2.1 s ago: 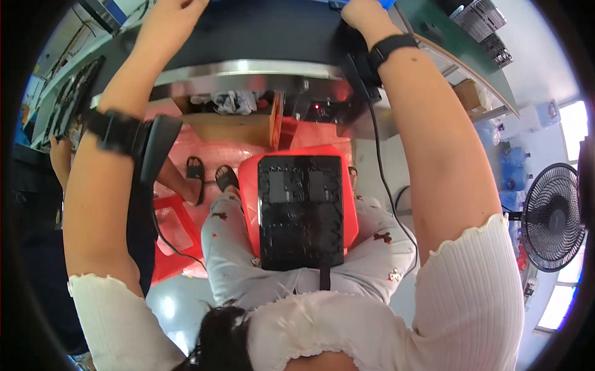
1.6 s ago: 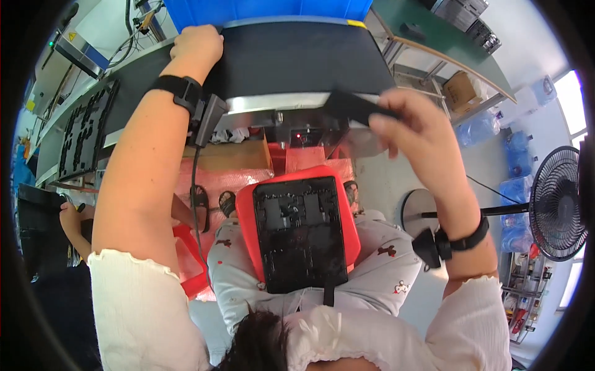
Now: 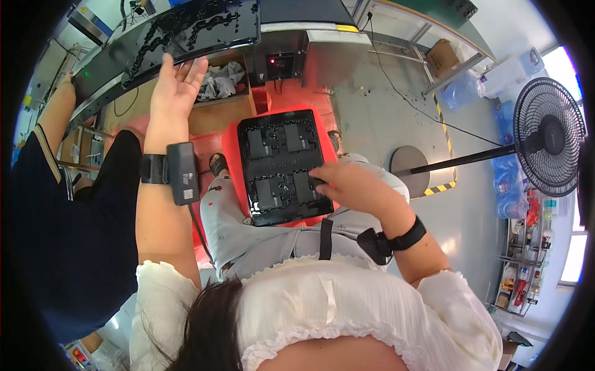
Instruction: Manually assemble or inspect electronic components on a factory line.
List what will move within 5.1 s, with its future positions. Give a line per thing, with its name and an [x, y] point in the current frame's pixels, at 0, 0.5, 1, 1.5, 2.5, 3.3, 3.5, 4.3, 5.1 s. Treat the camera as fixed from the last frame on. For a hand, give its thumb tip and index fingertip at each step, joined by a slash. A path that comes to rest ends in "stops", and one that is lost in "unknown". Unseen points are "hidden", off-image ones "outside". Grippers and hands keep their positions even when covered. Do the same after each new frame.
black molded plastic tray: [191, 32] [278, 169] [284, 165] [279, 164] stops
flat black electronic component: hidden hidden hidden hidden hidden outside [296, 47] [289, 135] [292, 133]
flat black electronic component: hidden hidden hidden hidden hidden [101, 47] [101, 47] [179, 8] [256, 140]
left hand: [162, 54]/[183, 58] [229, 178]/[231, 182] [246, 170]/[239, 180] [238, 180]/[243, 183] [214, 203]/[225, 201] [174, 157]/[187, 155] [151, 53]/[159, 60] [180, 15]/[168, 13] [258, 144]/[255, 128]
right hand: [322, 190]/[316, 174] [326, 168]/[326, 175] [317, 181]/[325, 184] [343, 169]/[337, 183] outside outside [316, 49]/[315, 51] [297, 136]/[292, 129] [303, 154]/[292, 134]

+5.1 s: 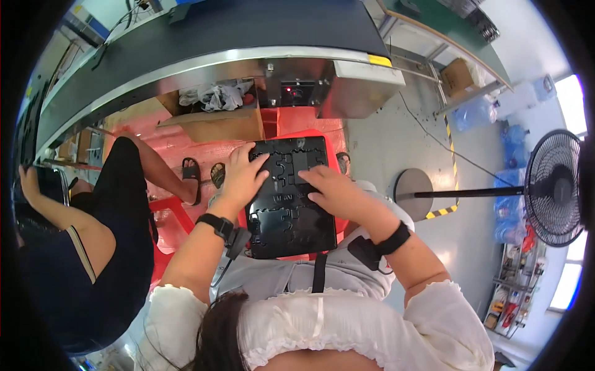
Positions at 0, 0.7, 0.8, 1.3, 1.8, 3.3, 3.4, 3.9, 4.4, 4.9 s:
black molded plastic tray: [30, 125] [30, 125] [30, 125] [30, 125] [30, 125] [227, 83] [225, 85] outside [332, 246] [284, 198]
flat black electronic component: [178, 13] [248, 1] [264, 0] [294, 83] [312, 219] [308, 222] [308, 222] [308, 222] [308, 222] hidden
flat black electronic component: [98, 58] [98, 58] [98, 58] [143, 70] [204, 92] [269, 222] [269, 222] [270, 217] [266, 215] hidden
left hand: [265, 173]/[263, 156] [256, 165]/[242, 144] [235, 124]/[229, 109] [182, 18]/[161, 21] [213, 105]/[207, 91] [281, 240]/[282, 220] [281, 241]/[282, 221] [285, 237]/[282, 221] [270, 230]/[270, 219] [255, 210]/[237, 191]
right hand: [313, 194]/[303, 171] outside outside [317, 88]/[315, 73] [311, 215]/[308, 202] [306, 87]/[309, 71] [308, 90]/[312, 75] [519, 231]/[512, 188] [369, 262]/[373, 241] [273, 263]/[263, 242]

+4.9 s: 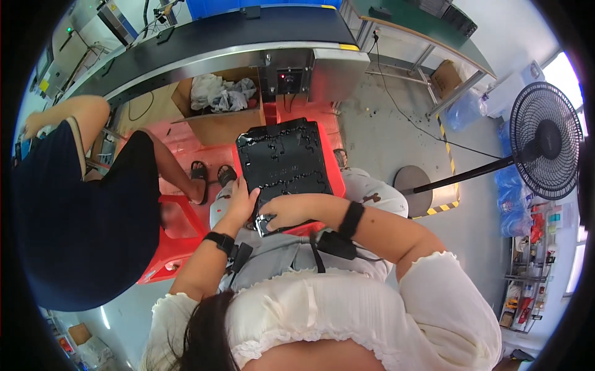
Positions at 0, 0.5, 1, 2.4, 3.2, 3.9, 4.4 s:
flat black electronic component: [251, 12] [251, 12] [322, 1] [299, 143] stops
flat black electronic component: [165, 35] [165, 35] [237, 10] [264, 151] stops
flat black electronic component: [107, 68] [107, 68] [107, 68] [107, 68] [107, 68] [286, 176] [273, 196]
left hand: [257, 190]/[242, 174] [260, 188]/[246, 168] [255, 8]/[231, 7] [265, 162]/[264, 139] [256, 156]/[258, 156] [259, 186]/[247, 172] [267, 194]/[237, 180]
right hand: [272, 229]/[264, 212] outside/[332, 6] [329, 8]/[335, 10] [314, 142]/[311, 137] outside/[359, 3] [287, 175]/[282, 167] [294, 199]/[294, 192]

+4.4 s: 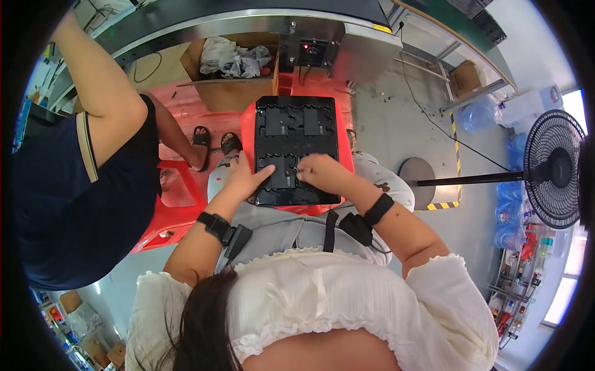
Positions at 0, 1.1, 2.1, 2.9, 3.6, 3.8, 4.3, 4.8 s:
flat black electronic component: hidden [176, 9] [176, 9] [353, 5] [337, 150] [323, 164] [320, 170] [314, 172]
left hand: [272, 170]/[242, 152] [240, 58]/[240, 60] [289, 175]/[286, 184] [256, 182]/[260, 189] [228, 187]/[217, 180] [225, 198]/[205, 197] [233, 191]/[210, 190] [230, 202]/[209, 193]
right hand: [300, 178]/[301, 171] [252, 186]/[253, 200] [384, 143]/[368, 147] [365, 5]/[368, 4] [348, 153]/[348, 150] [332, 163]/[332, 157] [324, 166]/[319, 151] [387, 187]/[410, 186]

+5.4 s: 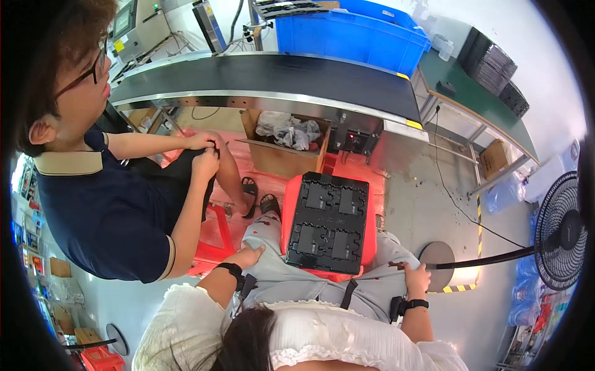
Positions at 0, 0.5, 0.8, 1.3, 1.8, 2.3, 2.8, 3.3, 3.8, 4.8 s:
black molded plastic tray: hidden hidden hidden hidden [94, 82] [94, 82] [94, 82] [261, 169] [327, 221] [320, 222]
left hand: [264, 246]/[240, 241] [265, 245]/[242, 241] [266, 246]/[242, 241] [265, 246]/[241, 241] [265, 247]/[241, 242] [264, 246]/[242, 241] [214, 105]/[230, 120] [237, 196]/[247, 192] [288, 225]/[285, 228] [287, 237]/[280, 232]
right hand: [405, 265]/[424, 265] [406, 264]/[425, 264] [407, 264]/[425, 264] [406, 264]/[424, 264] [407, 264]/[425, 265] [407, 264]/[424, 265] [406, 265]/[425, 266] [406, 262]/[424, 263] [404, 264]/[422, 265] [493, 228]/[480, 205]

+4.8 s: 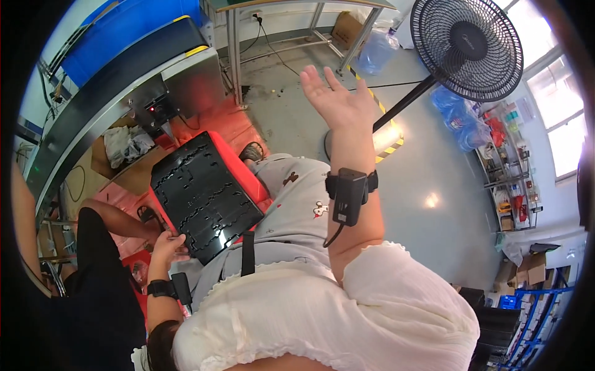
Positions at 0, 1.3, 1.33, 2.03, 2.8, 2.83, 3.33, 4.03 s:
black molded plastic tray: [205, 197] [207, 197] [208, 196] [204, 195] [206, 199] [207, 200] [192, 189] [252, 161]
left hand: [184, 236]/[180, 235] [185, 233]/[180, 232] [185, 232]/[181, 232] [182, 227]/[183, 231] [186, 233]/[190, 237] [186, 233]/[190, 237] [174, 219]/[180, 228] [187, 229]/[178, 231]
right hand: [359, 81]/[325, 68] [243, 206]/[257, 203] [243, 206]/[258, 205] [239, 208]/[259, 219] [245, 213]/[253, 222] [244, 214]/[254, 223] [259, 173]/[261, 179] [327, 169]/[322, 169]

